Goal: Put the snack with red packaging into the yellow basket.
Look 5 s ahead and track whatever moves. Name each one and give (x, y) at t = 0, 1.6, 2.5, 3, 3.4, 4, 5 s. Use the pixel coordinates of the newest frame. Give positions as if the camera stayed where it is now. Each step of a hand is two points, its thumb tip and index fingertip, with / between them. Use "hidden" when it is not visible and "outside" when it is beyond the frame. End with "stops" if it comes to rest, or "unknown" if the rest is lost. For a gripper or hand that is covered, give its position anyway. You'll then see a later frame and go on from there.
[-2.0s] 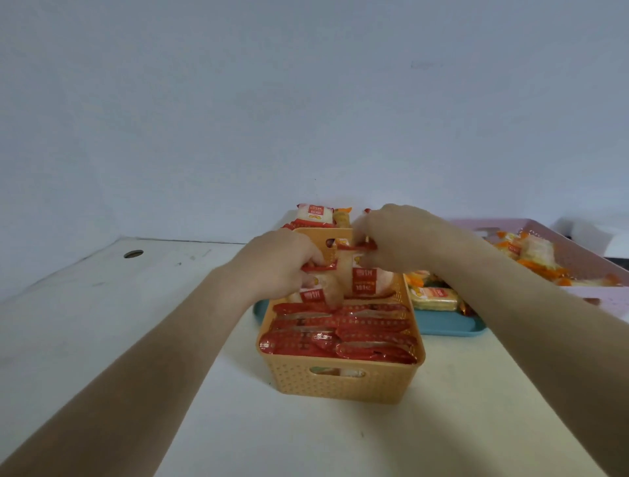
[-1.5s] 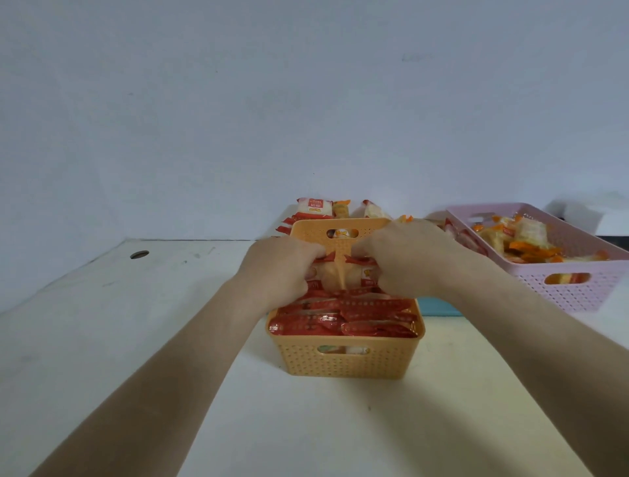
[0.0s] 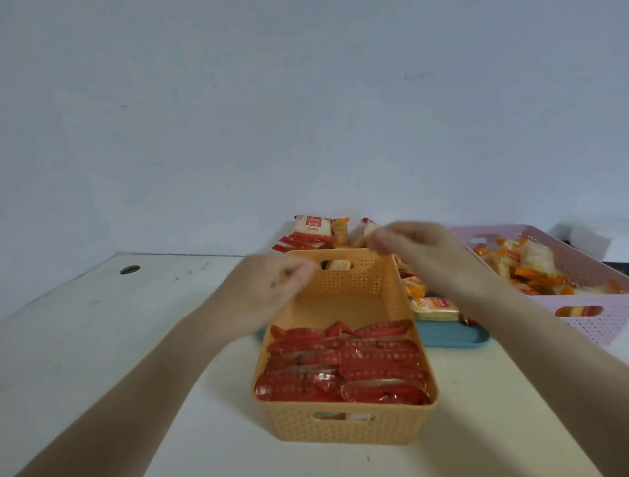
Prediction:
red rice cracker packet: (313, 228) (313, 228) (313, 228) (313, 228) (313, 228) (322, 308) (318, 309)
red rice cracker packet: hidden hidden (289, 245) (328, 233) (360, 281) (347, 269) (347, 269)
red rice cracker packet: hidden hidden hidden (443, 277) (454, 281) (443, 232) (368, 267)
left hand: (319, 259)/(318, 284) (289, 251)/(302, 232) (287, 247)/(289, 255) (308, 229)/(310, 228) (344, 304)/(338, 294) (336, 281)/(334, 271) (312, 288)/(317, 291)
right hand: (373, 230)/(364, 247) (384, 247)/(371, 232) (405, 277)/(401, 257) (453, 276)/(440, 273) (459, 280)/(446, 263) (464, 209)/(455, 201) (370, 263)/(361, 231)

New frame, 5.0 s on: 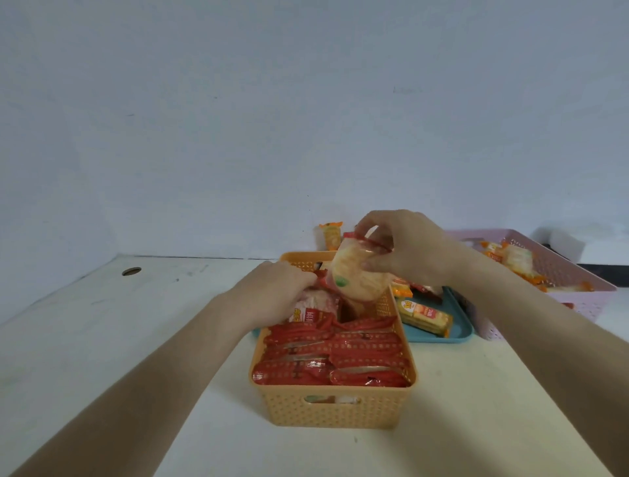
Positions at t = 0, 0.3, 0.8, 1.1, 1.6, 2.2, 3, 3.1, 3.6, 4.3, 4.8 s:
red rice cracker packet: (312, 309) (308, 307) (310, 288) (311, 312) (306, 320) (303, 314) (303, 314) (303, 314) (303, 314) (303, 314) hidden
red rice cracker packet: (344, 293) (344, 293) (344, 293) (344, 293) (344, 293) (315, 290) (308, 290) (309, 292) (320, 287) (305, 300) (303, 304)
red rice cracker packet: (339, 271) (339, 271) (339, 271) (339, 271) (339, 271) (336, 281) (334, 274) (334, 274) (336, 268) (329, 287) (341, 280)
red rice cracker packet: (358, 269) (361, 295) (355, 300) (354, 306) (363, 315) stops
left hand: (306, 289)/(310, 292) (325, 286)/(337, 268) (307, 283)/(322, 262) (320, 317)/(321, 314) (319, 314)/(321, 313) (302, 294)/(316, 290) (321, 290)/(314, 263) (321, 291)/(313, 279) (304, 282)/(312, 268) (315, 282)/(318, 266) (330, 268)/(340, 253)
right hand: (359, 265)/(351, 235) (352, 285)/(337, 265) (349, 295)/(339, 287) (356, 295)/(348, 289) (345, 305)/(343, 306) (346, 279)/(330, 269) (335, 267)/(326, 254) (339, 266)/(333, 252) (342, 268)/(346, 260) (326, 285)/(318, 281) (353, 271)/(346, 263)

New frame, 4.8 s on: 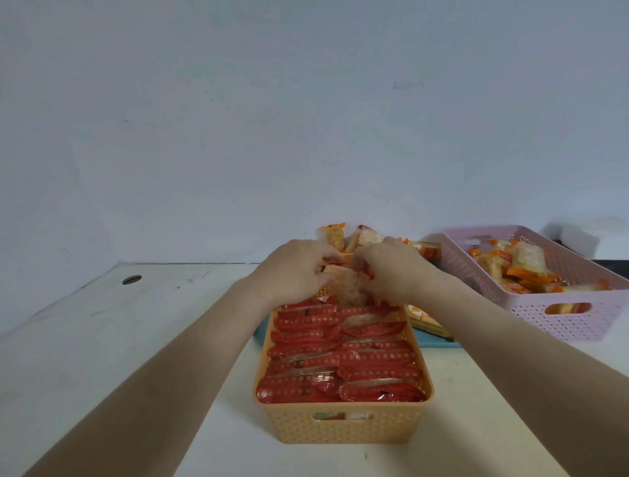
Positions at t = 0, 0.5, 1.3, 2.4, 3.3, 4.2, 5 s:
red rice cracker packet: (346, 284) (342, 281) (312, 296) hidden hidden hidden hidden
red rice cracker packet: hidden hidden (355, 274) (314, 284) (316, 290) hidden (306, 290)
red rice cracker packet: (369, 237) (369, 237) (369, 237) (369, 237) (369, 237) (392, 255) (389, 181)
red rice cracker packet: (427, 275) (427, 275) (427, 275) (427, 275) (427, 275) (463, 287) (433, 222)
left hand: (335, 272)/(344, 256) (337, 270)/(340, 267) (327, 288)/(321, 294) (300, 278)/(308, 273) (301, 296)/(311, 293) (386, 268)/(395, 248) (377, 179)/(381, 178)
right hand: (358, 275)/(351, 266) (365, 284)/(369, 271) (356, 258)/(347, 234) (324, 279)/(316, 273) (312, 269)/(316, 275) (430, 289)/(416, 264) (442, 216)/(447, 203)

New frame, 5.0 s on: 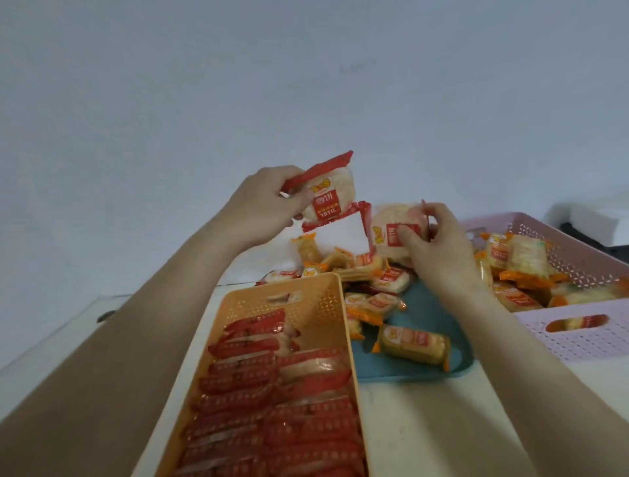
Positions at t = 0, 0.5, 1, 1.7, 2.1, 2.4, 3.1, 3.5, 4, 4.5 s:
red rice cracker packet: (326, 193) (303, 326) (298, 336) (303, 357) (318, 359) (318, 359) (318, 359) (318, 359) hidden hidden
red rice cracker packet: (395, 232) (300, 267) (294, 315) (300, 341) (316, 345) (316, 345) (316, 345) (316, 345) hidden hidden
pair of red rice cracker packets: (280, 277) (280, 277) (280, 277) (280, 277) (280, 277) (280, 277) (259, 272) (204, 236) (227, 260) (294, 271)
red rice cracker packet: hidden hidden hidden hidden hidden (376, 293) (368, 268) (288, 236) (250, 288) (295, 302)
left hand: (312, 191)/(319, 190) (283, 342)/(287, 333) (284, 348)/(290, 342) (279, 330)/(295, 307) (257, 310)/(280, 296) (238, 267)/(247, 258) (258, 266)/(246, 271) (169, 213)/(189, 225) (228, 273)/(237, 263) (298, 328)/(278, 258)
right hand: (403, 224)/(409, 207) (316, 257)/(308, 239) (302, 309)/(290, 304) (260, 385)/(276, 335) (258, 318)/(260, 306) (368, 288)/(381, 281) (353, 265)/(377, 282) (288, 207)/(291, 223) (251, 263)/(246, 265) (281, 325)/(273, 258)

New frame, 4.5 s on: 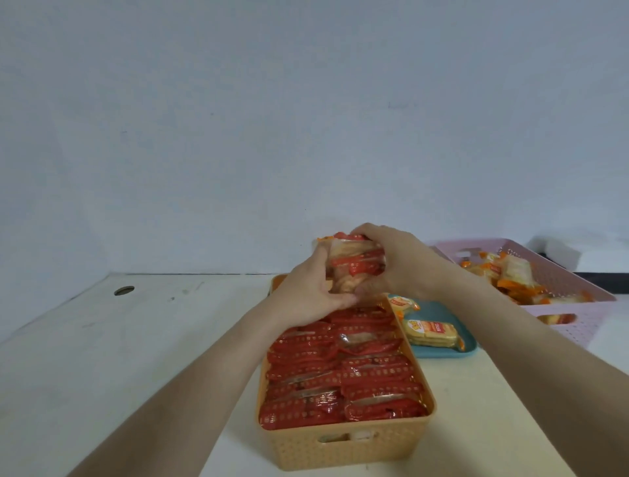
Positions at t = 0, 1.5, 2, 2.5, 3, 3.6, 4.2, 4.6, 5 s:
pair of red rice cracker packets: (352, 254) (351, 293) (349, 297) (338, 298) (359, 308) stops
red rice cracker packet: (356, 276) (356, 306) (357, 311) (361, 319) (361, 319) (361, 319) hidden hidden hidden
red rice cracker packet: hidden hidden hidden hidden hidden (287, 276) (303, 264) (301, 287) (307, 289)
left hand: (362, 294)/(343, 241) (334, 282)/(352, 271) (341, 289)/(345, 289) (326, 294)/(317, 310) (277, 246)/(282, 270) (298, 284)/(285, 259) (287, 278)/(276, 269) (299, 307)/(302, 299) (294, 292)/(296, 296)
right hand: (350, 290)/(344, 239) (347, 279)/(349, 262) (350, 284)/(346, 282) (340, 302)/(321, 291) (351, 250)/(344, 254) (314, 262)/(307, 249) (316, 267)/(316, 260) (317, 284)/(313, 284) (319, 275)/(300, 272)

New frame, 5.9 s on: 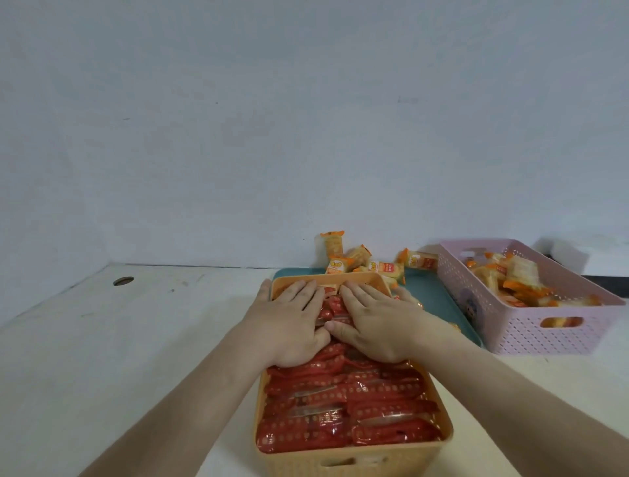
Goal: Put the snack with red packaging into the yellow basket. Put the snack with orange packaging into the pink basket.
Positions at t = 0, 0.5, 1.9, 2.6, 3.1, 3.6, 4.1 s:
yellow plastic basket: (348, 386) (344, 377) (243, 342) (185, 306) (217, 294) (213, 288) (213, 288)
orange snack packet: (431, 333) (431, 333) (431, 333) (431, 333) (431, 333) (431, 333) (411, 325)
orange snack packet: hidden hidden (392, 307) (392, 307) (392, 307) (392, 307) (406, 309)
left hand: (330, 323)/(323, 282) (295, 328)/(292, 295) (214, 315)/(225, 305) (169, 343)/(186, 327) (227, 302)/(230, 293) (268, 304)/(281, 286) (399, 328)/(406, 294)
right hand: (327, 320)/(341, 281) (388, 306)/(376, 282) (282, 320)/(277, 340) (231, 296)/(227, 313) (255, 281)/(252, 294) (364, 322)/(360, 282) (407, 337)/(396, 284)

